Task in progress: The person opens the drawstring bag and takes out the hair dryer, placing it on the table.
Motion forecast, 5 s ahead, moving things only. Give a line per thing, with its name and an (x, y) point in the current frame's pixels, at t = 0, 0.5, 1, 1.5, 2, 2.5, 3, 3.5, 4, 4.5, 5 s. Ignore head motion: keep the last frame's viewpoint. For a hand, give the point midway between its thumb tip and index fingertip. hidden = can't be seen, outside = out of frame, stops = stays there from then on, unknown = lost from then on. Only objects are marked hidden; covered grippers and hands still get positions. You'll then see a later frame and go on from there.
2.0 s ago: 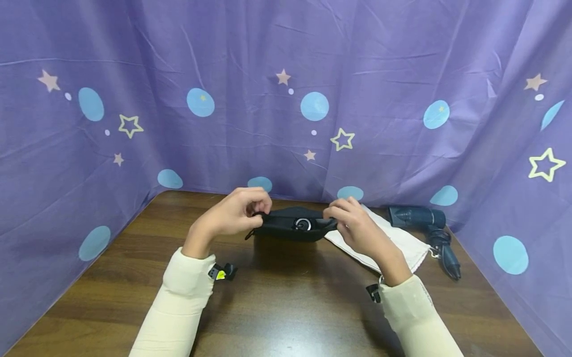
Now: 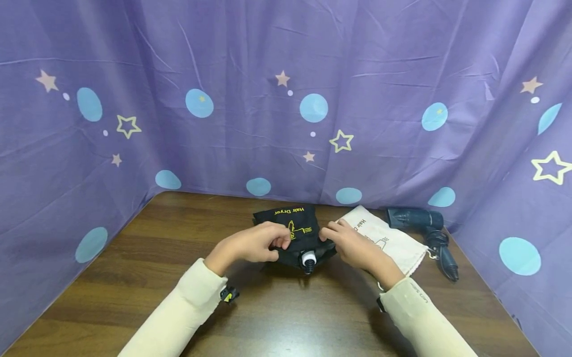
black drawstring bag: (295, 235) (296, 238) (294, 240) (293, 242) (293, 242) (292, 242) (289, 242) (285, 241) stops
white hair dryer: (308, 259) (308, 265) hidden hidden hidden (307, 265) (307, 261) (296, 264) hidden hidden hidden
left hand: (272, 250) (279, 263) (281, 255) (274, 232) (271, 218) (263, 215) (259, 213) (256, 214) (252, 215) (249, 214) (244, 214)
right hand: (324, 242) (324, 249) (322, 259) (322, 274) (316, 278) (311, 266) (300, 253) (288, 248) (290, 251) (295, 249) (297, 253)

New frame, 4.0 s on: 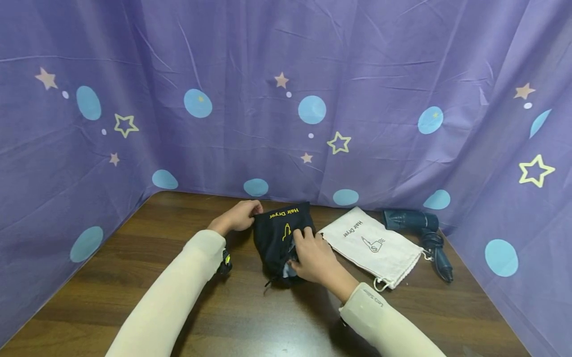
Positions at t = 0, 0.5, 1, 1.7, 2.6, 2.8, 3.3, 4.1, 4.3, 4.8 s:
white hair dryer: hidden hidden hidden (304, 250) (310, 251) (310, 250) (312, 250) stops
left hand: (250, 216) (247, 214) (242, 215) (234, 214) (244, 234) (242, 234) (240, 231) (236, 228) (235, 227) (241, 236)
right hand: (287, 251) (292, 250) (294, 254) (303, 255) (305, 254) (305, 253) (308, 253) (316, 255) stops

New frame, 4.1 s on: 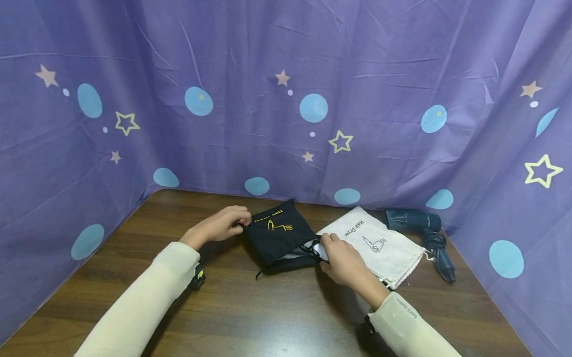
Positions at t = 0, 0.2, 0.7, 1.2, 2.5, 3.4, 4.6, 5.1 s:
black drawstring bag: (279, 235) (279, 235) (281, 236) (281, 236) (279, 239) (281, 243) (280, 245) (269, 242)
white hair dryer: (317, 250) (319, 250) (317, 250) (317, 250) (319, 254) (319, 254) (319, 253) (306, 244)
left hand: (236, 227) (236, 226) (242, 235) (241, 233) (248, 228) (284, 215) (275, 211) (254, 210)

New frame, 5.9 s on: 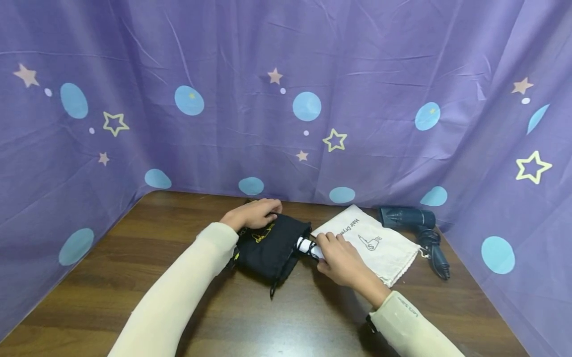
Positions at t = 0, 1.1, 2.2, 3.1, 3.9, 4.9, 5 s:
black drawstring bag: (268, 246) (258, 245) (257, 246) (247, 246) (244, 254) (241, 240) (241, 240)
white hair dryer: (305, 245) (299, 240) (299, 239) (299, 235) stops
left hand: (271, 216) (252, 216) (267, 218) (250, 216) (263, 239) (257, 269) (255, 271)

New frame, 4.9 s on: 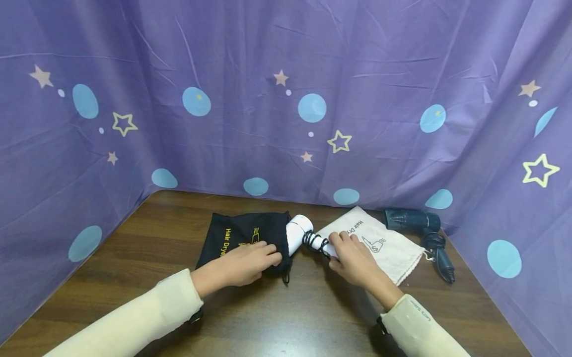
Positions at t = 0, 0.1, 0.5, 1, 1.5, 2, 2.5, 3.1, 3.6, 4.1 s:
black drawstring bag: (246, 240) (245, 240) (238, 239) (228, 237) (226, 239) (221, 238) stops
white hair dryer: (302, 235) (302, 235) (301, 237) (297, 239) (297, 239) (296, 240) (296, 240) (292, 239) (291, 233) (287, 214)
left hand: (261, 268) (259, 271) (245, 271) (228, 276) (234, 278) (218, 277) (212, 278) unknown
right hand: (327, 253) (326, 253) (327, 252) (328, 254) (324, 253) (323, 257) (323, 258) (322, 253) (319, 244) (315, 228)

